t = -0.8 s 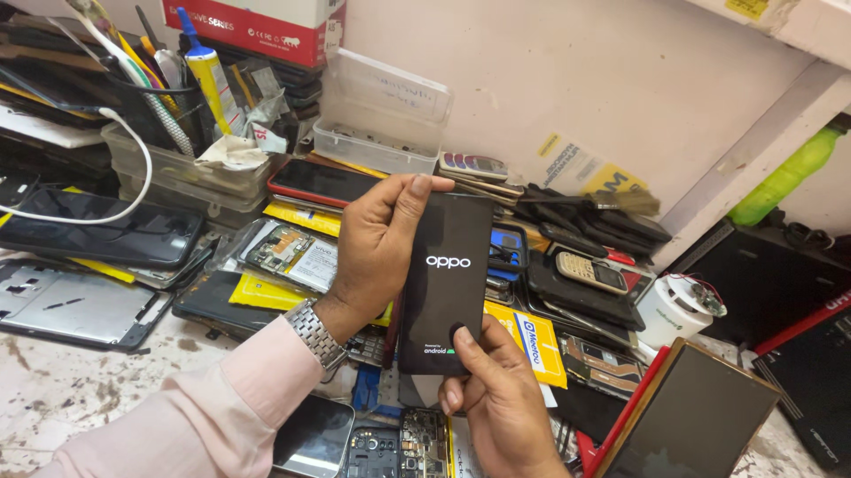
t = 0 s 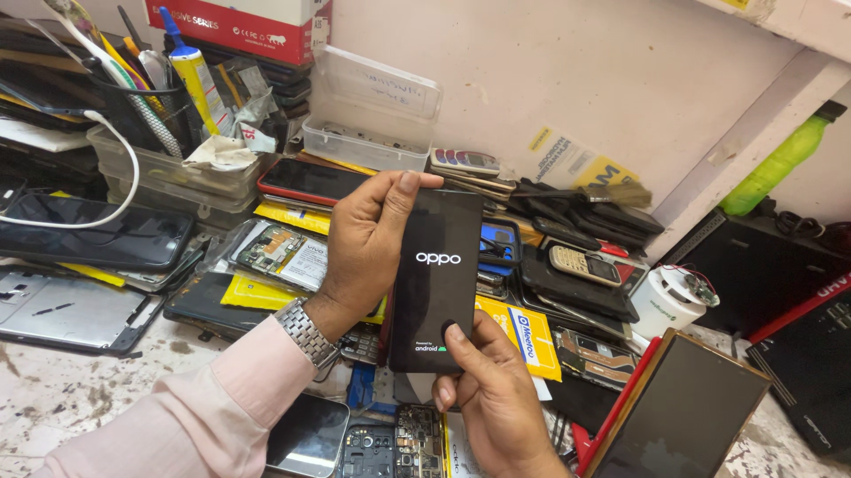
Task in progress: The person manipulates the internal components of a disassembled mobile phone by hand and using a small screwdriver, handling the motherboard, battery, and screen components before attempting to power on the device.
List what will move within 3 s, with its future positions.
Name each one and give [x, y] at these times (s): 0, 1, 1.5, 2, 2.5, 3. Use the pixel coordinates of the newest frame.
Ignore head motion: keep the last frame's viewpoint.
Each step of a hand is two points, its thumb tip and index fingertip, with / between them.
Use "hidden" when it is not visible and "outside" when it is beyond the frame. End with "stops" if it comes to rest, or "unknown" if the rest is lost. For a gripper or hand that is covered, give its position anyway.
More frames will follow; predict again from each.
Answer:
black OPPO smartphone: [435, 280] [440, 276] [429, 277] [438, 301] stops
left hand: [411, 178]/[439, 185] [433, 192]/[445, 180] [427, 189]/[434, 184] [439, 214]/[445, 209] stops
right hand: [455, 328]/[441, 322] [458, 329]/[447, 313] [440, 337]/[446, 303] outside outside/[664, 471] outside

